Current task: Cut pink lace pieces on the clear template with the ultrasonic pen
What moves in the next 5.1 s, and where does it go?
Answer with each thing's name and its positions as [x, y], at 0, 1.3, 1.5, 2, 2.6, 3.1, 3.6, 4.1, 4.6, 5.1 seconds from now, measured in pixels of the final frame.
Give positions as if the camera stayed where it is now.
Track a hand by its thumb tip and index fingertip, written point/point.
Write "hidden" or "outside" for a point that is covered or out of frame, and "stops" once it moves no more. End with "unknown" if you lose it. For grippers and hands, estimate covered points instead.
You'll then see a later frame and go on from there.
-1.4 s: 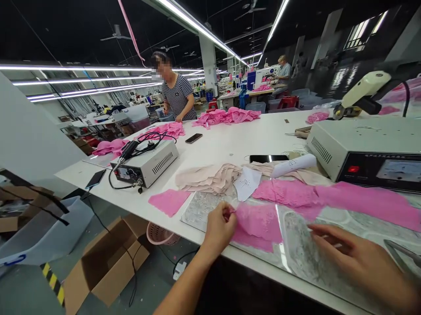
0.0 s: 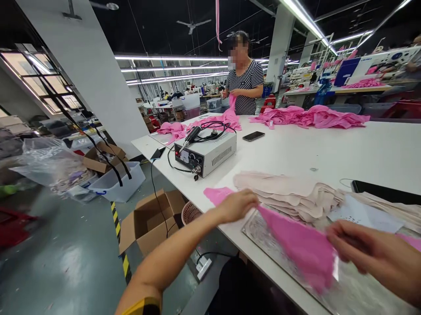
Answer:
pink layered fabric panel: [303, 245] [235, 196] stops
pink lace piece: hidden outside outside [414, 296] [413, 301] stops
left hand: [256, 205]/[260, 210] outside outside [323, 258]/[328, 267] [391, 249]/[383, 241] [413, 257]/[399, 243] outside/[414, 239] outside outside outside

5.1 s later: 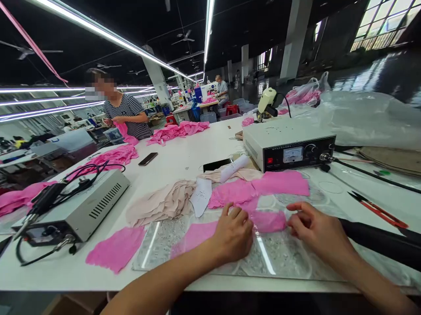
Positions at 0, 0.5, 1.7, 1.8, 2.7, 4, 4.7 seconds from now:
pink lace piece: [266, 221] [272, 231] [283, 239] [282, 239] [275, 241] stops
plain pink fabric piece: [283, 183] [283, 183] [283, 183] [283, 183] [276, 181] [271, 183] [275, 179]
left hand: [250, 232]/[249, 230] [261, 251]/[265, 241] [268, 268]/[270, 238] [266, 256]/[269, 233] [263, 182]/[263, 184] [245, 187]/[248, 187] [266, 181]/[263, 177]
right hand: [291, 215]/[287, 209] [291, 234]/[274, 226] [314, 264]/[294, 242] [309, 253]/[289, 233] unknown

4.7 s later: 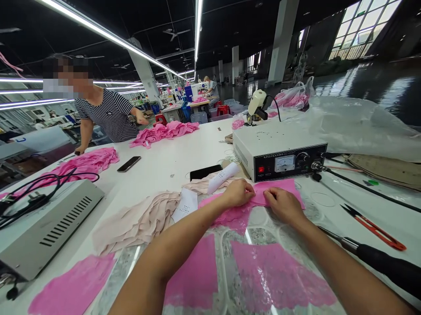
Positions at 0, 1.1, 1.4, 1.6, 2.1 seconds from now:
plain pink fabric piece: [266, 191] [267, 274] [285, 279] [287, 280] [304, 286]
left hand: [257, 194]/[254, 188] [259, 254]/[261, 241] [267, 281]/[275, 264] [262, 287]/[271, 271] [302, 303]/[313, 288]
right hand: [262, 191]/[266, 192] [300, 269]/[315, 296] [319, 279]/[323, 291] [324, 285]/[329, 288] [399, 296]/outside

